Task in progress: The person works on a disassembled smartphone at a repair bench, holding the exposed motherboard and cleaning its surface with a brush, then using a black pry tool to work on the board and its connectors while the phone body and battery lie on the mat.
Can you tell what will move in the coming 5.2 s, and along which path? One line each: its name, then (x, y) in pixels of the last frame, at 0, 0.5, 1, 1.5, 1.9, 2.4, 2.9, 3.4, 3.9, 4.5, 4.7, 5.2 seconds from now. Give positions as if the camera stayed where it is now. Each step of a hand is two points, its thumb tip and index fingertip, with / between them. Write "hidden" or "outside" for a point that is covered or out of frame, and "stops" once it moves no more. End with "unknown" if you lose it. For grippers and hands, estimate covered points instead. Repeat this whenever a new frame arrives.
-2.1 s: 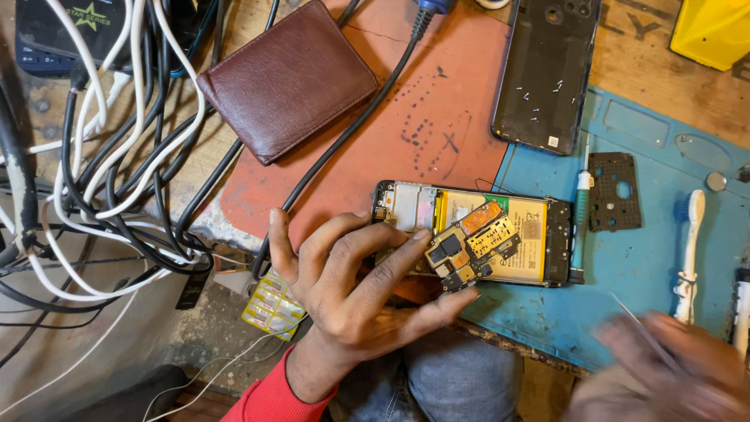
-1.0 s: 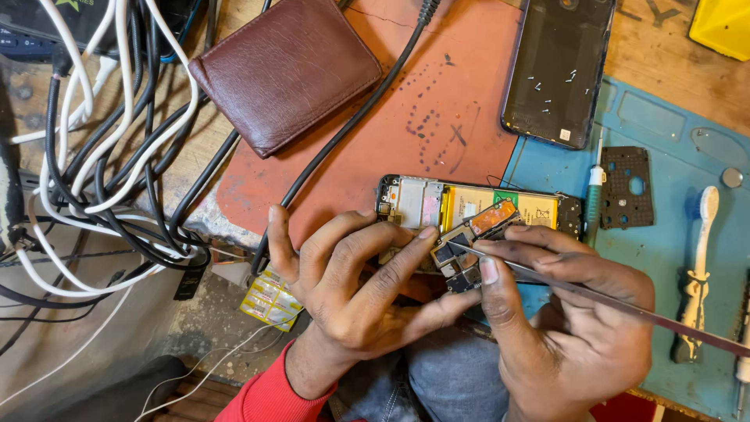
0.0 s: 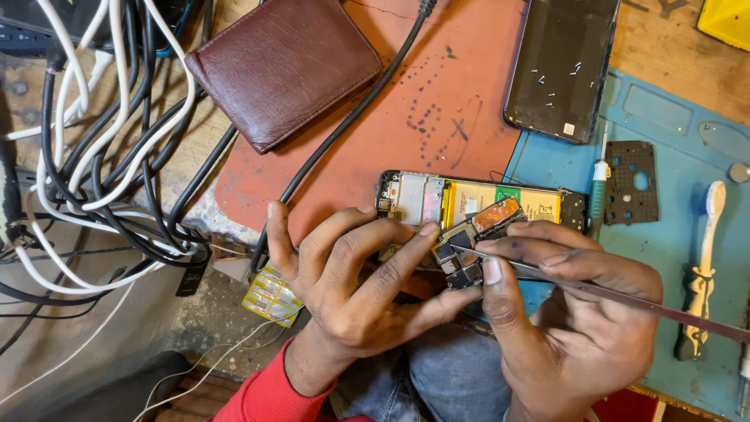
smartphone motherboard: (477, 239) (484, 247) (484, 241) (479, 235) (484, 234) (480, 234) (480, 236) (479, 232) (479, 233) (471, 234) (469, 233) (449, 236)
long flat metal scraper: (604, 294) (589, 243) (558, 231) (558, 231) (558, 231) (558, 231) (558, 231) (558, 231) (558, 231) (550, 225) (540, 234) (732, 311)
white toothbrush: (703, 271) (703, 271) (703, 271) (651, 304) (512, 302) (510, 291) (516, 308) (508, 299) (743, 256) (711, 261) stops
left hand: (473, 286)/(430, 229) (475, 295)/(425, 225) (473, 288)/(425, 221) (474, 278)/(422, 217) (475, 281)/(420, 223) (474, 279)/(422, 220) (474, 284)/(421, 227) (475, 286)/(421, 224) (484, 278)/(423, 229) (470, 277)/(419, 219) (464, 278)/(416, 218) (443, 279)/(396, 218)
right hand: (505, 267)/(567, 265) (598, 284)/(637, 242) (678, 294)/(729, 285) (642, 326)/(650, 300) (518, 331)/(519, 307) (519, 336)/(529, 310) (512, 337)/(527, 305) (541, 318)/(557, 299) (707, 299)/(730, 274) (554, 293)/(583, 272) (563, 297)/(589, 263) (572, 273)/(580, 255)

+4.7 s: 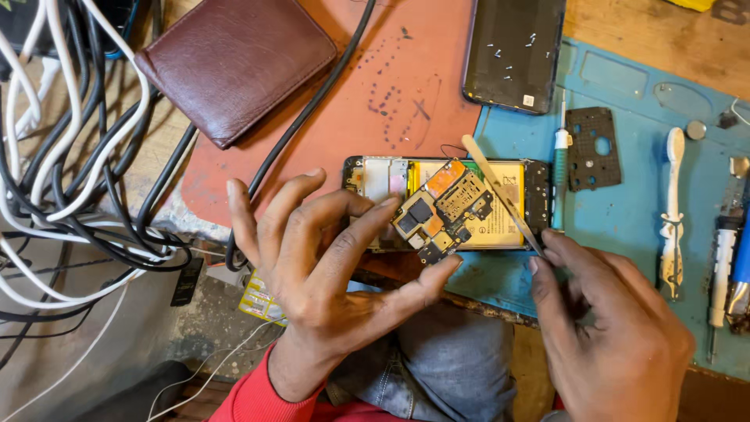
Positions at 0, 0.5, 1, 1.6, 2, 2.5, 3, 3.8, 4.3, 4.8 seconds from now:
smartphone motherboard: (443, 212) (424, 217) (403, 225) (415, 224) (418, 224) (412, 222) (406, 217) (399, 215) stops
long flat metal scraper: (510, 206) (697, 258) (622, 234) (513, 295) (507, 297) (535, 296) (544, 308) (632, 227) (531, 195) (531, 195)
left hand: (443, 257)/(389, 202) (422, 260)/(369, 203) (432, 273)/(358, 212) (444, 276)/(372, 225) (444, 276)/(376, 228) (439, 272)/(369, 226) (429, 261)/(360, 220) (423, 260)/(356, 217) (416, 260)/(353, 220) (412, 259)/(350, 222)
right hand: (542, 267)/(564, 232) (544, 241)/(551, 224) (484, 231)/(491, 203) (457, 270)/(464, 246) (467, 276)/(466, 251) (488, 269)/(492, 239) (480, 259)/(493, 238) (555, 270)/(551, 239) (595, 288)/(642, 279) (715, 368)/(733, 370)

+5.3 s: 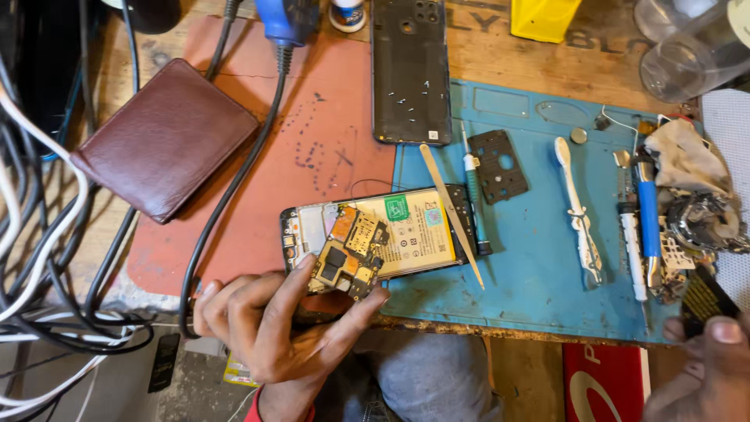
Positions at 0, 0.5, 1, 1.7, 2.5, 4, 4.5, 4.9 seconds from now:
smartphone motherboard: (350, 252) (366, 247) stops
black pointed pry card: (705, 302) (423, 372) (402, 289) (381, 291) (374, 286) stops
left hand: (377, 288)/(308, 262) (399, 285)/(324, 256) (399, 290)/(331, 262) (392, 294)/(336, 263) stops
right hand: (693, 328)/(700, 317) (463, 372)/(467, 350) (418, 325)/(428, 310) (386, 317)/(390, 291) (377, 315)/(383, 286) (372, 312)/(379, 289) stops

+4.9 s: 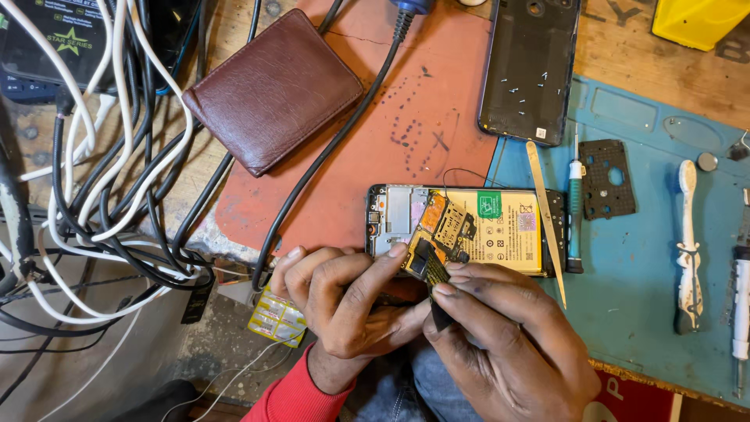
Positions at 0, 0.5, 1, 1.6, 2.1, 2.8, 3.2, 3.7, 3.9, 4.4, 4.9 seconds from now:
smartphone motherboard: (438, 237) (437, 238) (437, 236) (437, 237) (435, 235) (439, 235) (437, 234) (437, 234) (437, 235) (440, 241) (449, 257)
black pointed pry card: (437, 281) (435, 281) (431, 278) (437, 280) (437, 275) (435, 275) (435, 275) (436, 275) (437, 277) (468, 270) (568, 279)
left hand: (443, 289)/(398, 247) (442, 288)/(397, 247) (442, 290)/(397, 247) (444, 291)/(397, 246) (443, 289)/(397, 245) (444, 291)/(398, 244) (443, 290)/(396, 245) (444, 290)/(397, 245) (442, 288)/(397, 245) (457, 291)/(398, 245) (469, 321)/(400, 258)
right hand: (426, 304)/(443, 283) (429, 302)/(444, 283) (424, 304)/(439, 281) (428, 303)/(446, 283) (434, 300)/(450, 276) (433, 298)/(447, 275) (430, 299)/(446, 277) (432, 297)/(447, 278) (434, 296)/(451, 280) (473, 306)/(501, 291) (560, 293)/(591, 290)

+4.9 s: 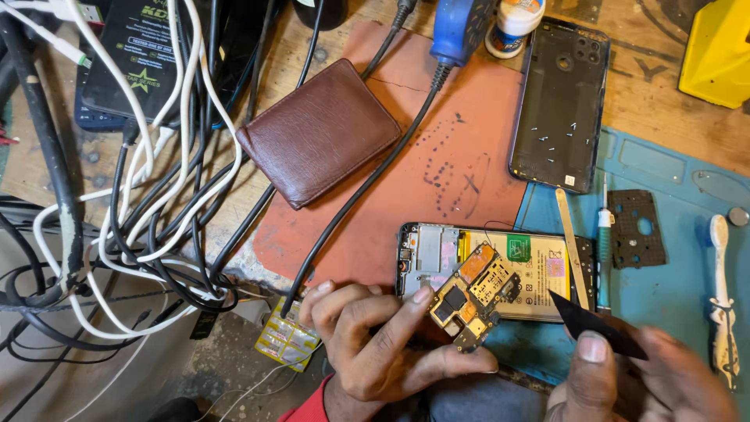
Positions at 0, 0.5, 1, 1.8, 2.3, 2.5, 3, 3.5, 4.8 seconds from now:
smartphone motherboard: (473, 295) (473, 294) (473, 293) (470, 294) (468, 293) (467, 291) (468, 290) (465, 286) (467, 281)
black pointed pry card: (592, 325) (501, 312) (496, 308) (488, 306) (513, 321) (572, 324) (528, 343) (489, 338) (460, 328)
left hand: (492, 363)/(425, 294) (487, 355)/(429, 299) (484, 353)/(430, 300) (482, 351)/(429, 299) (483, 353)/(427, 298) (486, 350)/(429, 296) (483, 350)/(428, 298) (484, 344)/(429, 295) (470, 336)/(427, 291)
right hand: (584, 339)/(617, 338) (520, 341)/(541, 313) (501, 324)/(517, 292) (508, 334)/(527, 312) (537, 344)/(574, 313) (567, 350)/(625, 320) (519, 353)/(558, 341) (486, 357)/(516, 353) (458, 356)/(478, 337)

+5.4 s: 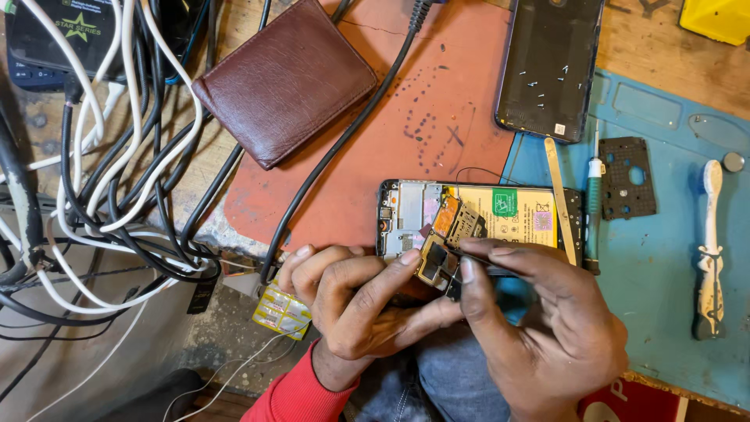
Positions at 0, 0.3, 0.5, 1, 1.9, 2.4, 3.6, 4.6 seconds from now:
black pointed pry card: (486, 265) (484, 279) (482, 280) (476, 284) (471, 287) (472, 287) (458, 294) (454, 295)
right hand: (476, 272)/(507, 250) (469, 272)/(498, 260) (470, 273)/(495, 260) (463, 279)/(492, 266) (460, 277)/(489, 266) (457, 279)/(490, 270) (439, 292)/(470, 283) (436, 294)/(466, 287)

